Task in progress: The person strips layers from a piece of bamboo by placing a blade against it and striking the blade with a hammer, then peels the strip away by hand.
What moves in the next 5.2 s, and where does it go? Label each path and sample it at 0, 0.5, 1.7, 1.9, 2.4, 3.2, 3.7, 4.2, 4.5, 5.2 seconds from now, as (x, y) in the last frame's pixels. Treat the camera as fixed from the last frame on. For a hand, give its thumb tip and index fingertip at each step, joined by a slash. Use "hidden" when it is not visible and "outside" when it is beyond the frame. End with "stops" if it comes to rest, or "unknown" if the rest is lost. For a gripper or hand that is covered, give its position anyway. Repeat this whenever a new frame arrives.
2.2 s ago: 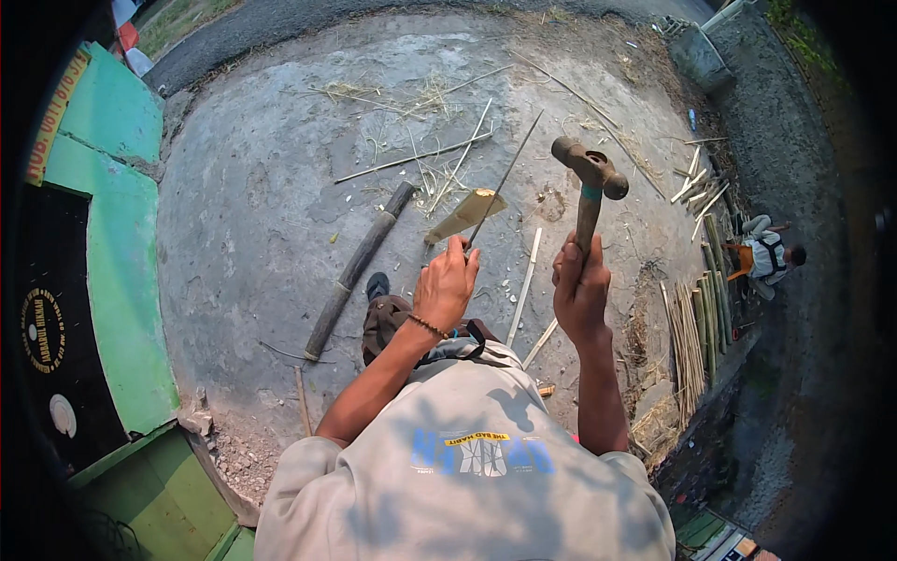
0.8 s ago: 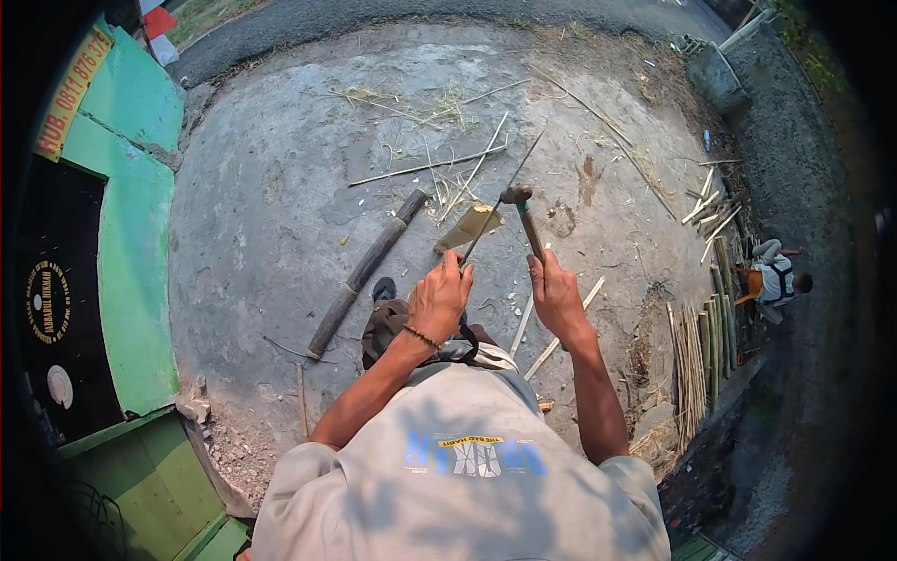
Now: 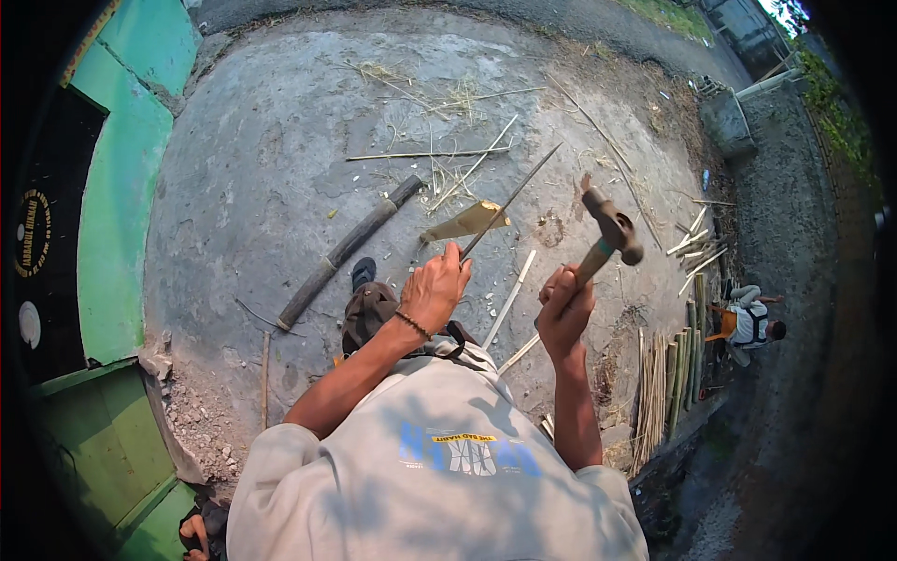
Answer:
ball-peen hammer with green-ended handle: (596, 258) (528, 251) (598, 264) (536, 239) (563, 229) (517, 230) (527, 247) (482, 279) (489, 274) (539, 233)
long machete: (505, 205) (498, 215) (493, 216) (490, 219) (485, 222) (492, 219) (486, 198) (503, 195) (496, 196) (513, 210)
wide, partly split bamboo slat: (465, 223) (465, 223) (464, 226) (462, 228) (460, 230) (468, 227) (463, 213) (480, 206) (480, 205) (489, 214)
left hand: (468, 262)/(453, 255) (463, 268)/(450, 259) (445, 269)/(432, 260) (438, 271)/(425, 263) (435, 270)/(422, 266) (440, 259)/(428, 256) (442, 245)/(430, 241) (461, 235)/(448, 231) (460, 239)/(448, 236) (470, 246)/(461, 243)
right hand: (558, 266)/(557, 280) (537, 269)/(537, 278) (557, 270)/(547, 277) (536, 254)/(537, 270) (556, 260)/(552, 266) (514, 246)/(517, 257) (528, 256)/(514, 256) (501, 280)/(511, 271) (511, 274)/(534, 274) (537, 248)/(561, 257)

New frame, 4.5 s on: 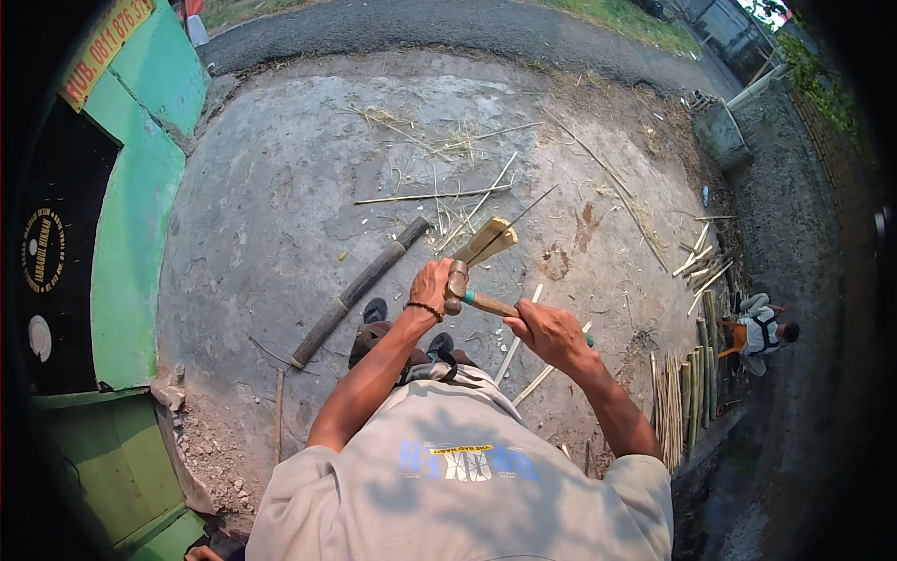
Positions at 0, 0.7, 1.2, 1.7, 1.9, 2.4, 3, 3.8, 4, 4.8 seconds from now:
ball-peen hammer with green-ended handle: (493, 306) (539, 265) (530, 265) (532, 257) (514, 259) (514, 253) (460, 319) (524, 261) (586, 253) (533, 275)
long machete: (499, 233) (515, 245) (520, 241) (528, 231) (527, 229) (525, 231) (483, 247) (480, 253) (477, 244) (486, 242)
wide, partly split bamboo slat: (485, 243) (494, 252) (502, 248) (514, 235) (518, 232) (516, 232) (485, 249) (483, 255) (478, 247) (485, 246)
left hand: (466, 275)/(456, 273) (476, 281)/(468, 279) (485, 270)/(477, 269) (491, 269)/(486, 266) (494, 266)/(488, 264) (494, 267)/(489, 263) (441, 276)/(423, 278) (434, 263)/(411, 265) (436, 265)/(412, 270) (438, 258)/(419, 263)
right hand: (514, 305)/(536, 304) (538, 279)/(562, 286) (535, 273)/(559, 284) (547, 261)/(567, 272) (539, 263)/(560, 281) (532, 267)/(553, 276) (464, 337)/(462, 340) (520, 272)/(524, 274) (557, 278)/(563, 268) (531, 298)/(535, 296)

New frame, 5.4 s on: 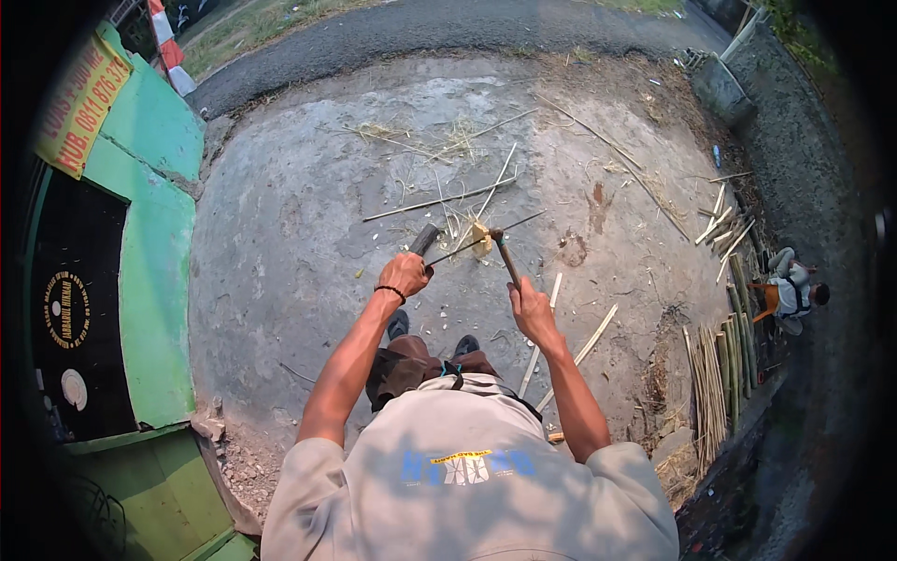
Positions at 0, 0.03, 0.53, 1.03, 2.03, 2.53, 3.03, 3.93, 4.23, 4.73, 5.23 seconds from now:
ball-peen hammer with green-ended handle: (509, 264) (509, 267) (503, 249) (532, 225) (602, 217) (598, 200) (572, 193) (539, 262) (653, 174) (558, 206) (536, 231)
long machete: (479, 240) (479, 246) (473, 225) (478, 221) (479, 208) (476, 216) (470, 214) (486, 215) (493, 220) (481, 226) (482, 218)
wide, partly split bamboo slat: (481, 240) (482, 245) (475, 226) (481, 222) (481, 211) (478, 216) (473, 213) (487, 214) (495, 219) (483, 220) (486, 212)
left hand: (431, 268)/(418, 270) (430, 269)/(417, 271) (429, 253)/(417, 258) (437, 248)/(425, 253) (434, 235)/(420, 238) (432, 242)/(418, 245) (423, 241)/(411, 241) (437, 241)/(426, 241) (444, 239)/(433, 239) (431, 251)/(423, 251) (436, 239)/(425, 239)
right hand: (514, 283)/(520, 282) (515, 281)/(520, 281) (510, 265)/(515, 262) (535, 249)/(536, 253) (555, 219)/(553, 224) (556, 214)/(551, 221) (537, 218)/(535, 227) (534, 270)/(536, 286) (612, 184)/(601, 197) (548, 239)/(548, 247) (533, 241)/(533, 258)

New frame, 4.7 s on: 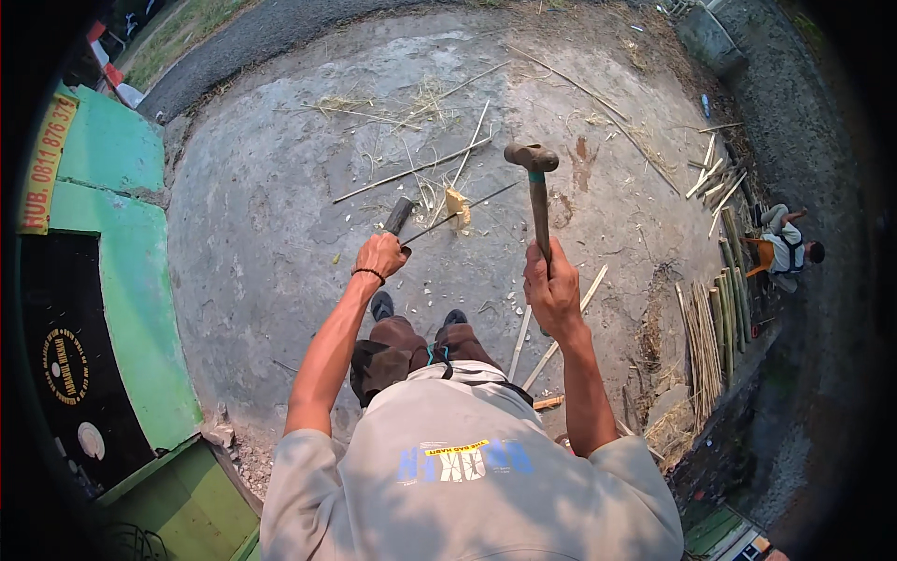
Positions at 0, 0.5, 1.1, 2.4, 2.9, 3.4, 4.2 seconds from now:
ball-peen hammer with green-ended handle: (540, 208) (515, 226) (509, 270) (523, 376) (469, 337) (477, 323) (530, 212)
long machete: (455, 215) (455, 204) (473, 240) (448, 199) (447, 166) (469, 186) (445, 206)
wide, partly split bamboo slat: (457, 208) (459, 197) (485, 235) (445, 197) (442, 162) (475, 174) (459, 193)
left hand: (403, 249)/(394, 249) (406, 234)/(396, 234) (426, 261)/(416, 259) (409, 240)/(401, 240) (409, 207)/(391, 215) (420, 215)/(403, 215) (393, 234)/(382, 235)
right hand: (528, 249)/(529, 255) (512, 240)/(514, 255) (503, 280)/(499, 294) (516, 376)/(512, 382) (468, 349)/(473, 354) (473, 332)/(470, 334) (504, 246)/(499, 253)

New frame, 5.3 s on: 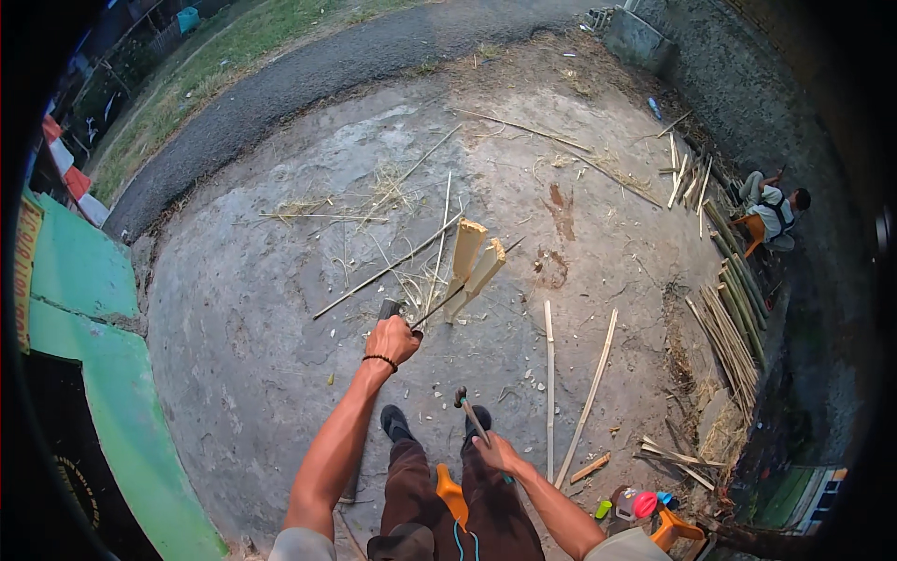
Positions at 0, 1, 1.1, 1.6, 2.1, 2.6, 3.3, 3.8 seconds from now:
ball-peen hammer with green-ended handle: (476, 425) (440, 379) (437, 379) (460, 382) (523, 399) (569, 453) (544, 439) (530, 419)
long machete: (460, 290) (365, 336) (357, 340) (429, 368) (430, 384) (439, 370) (440, 361) (463, 368)
wide, partly split bamboo slat: (468, 273) (439, 336) (436, 341) (437, 368) (437, 382) (445, 371) (447, 367) (470, 369)
right hand: (473, 434)/(484, 439) (450, 392)/(461, 382) (446, 393)/(456, 381) (472, 393)/(470, 375) (528, 417)/(538, 390) (559, 462)/(580, 443) (521, 447)/(525, 419) (527, 430)/(533, 406)

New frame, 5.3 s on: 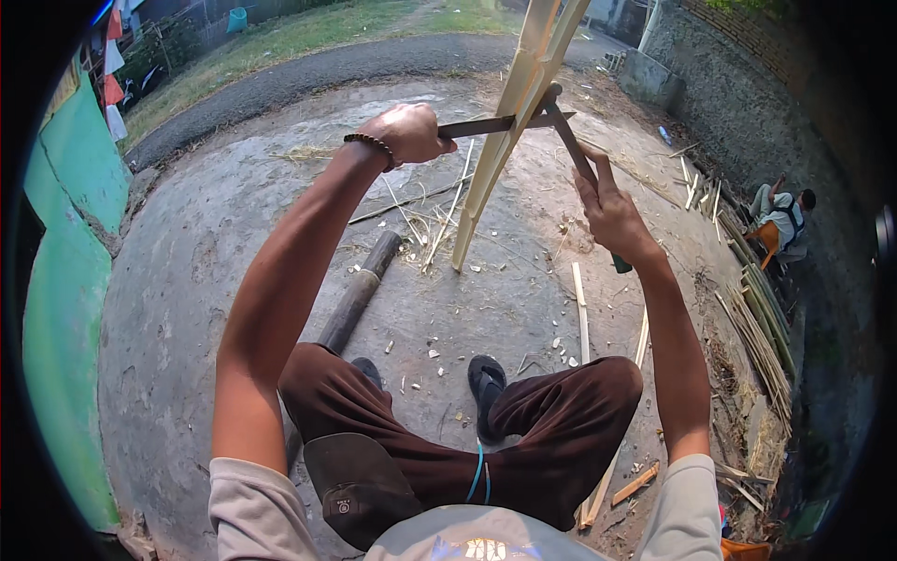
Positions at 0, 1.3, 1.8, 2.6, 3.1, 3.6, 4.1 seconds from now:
ball-peen hammer with green-ended handle: (577, 157) (537, 235) (525, 178) (659, 117) (662, 124) (652, 145) (646, 148)
long machete: (498, 123) (468, 135) (452, 141) (495, 156) (499, 164) stops
wide, partly split bamboo slat: (506, 123) (478, 130) (463, 141) (504, 154) (508, 163) (513, 169) (504, 168)
left hand: (453, 142)/(408, 148) (424, 160)/(388, 162) (427, 162)/(389, 170) (452, 176)/(410, 182) (459, 185)/(423, 185) (469, 183)/(439, 179) (463, 185)/(426, 184)
right hand: (582, 170)/(584, 140) (549, 245)/(546, 223) (540, 185)/(535, 183) (637, 118)/(620, 124) (644, 132)/(629, 145) (638, 159)/(626, 178) (630, 158)/(622, 181)

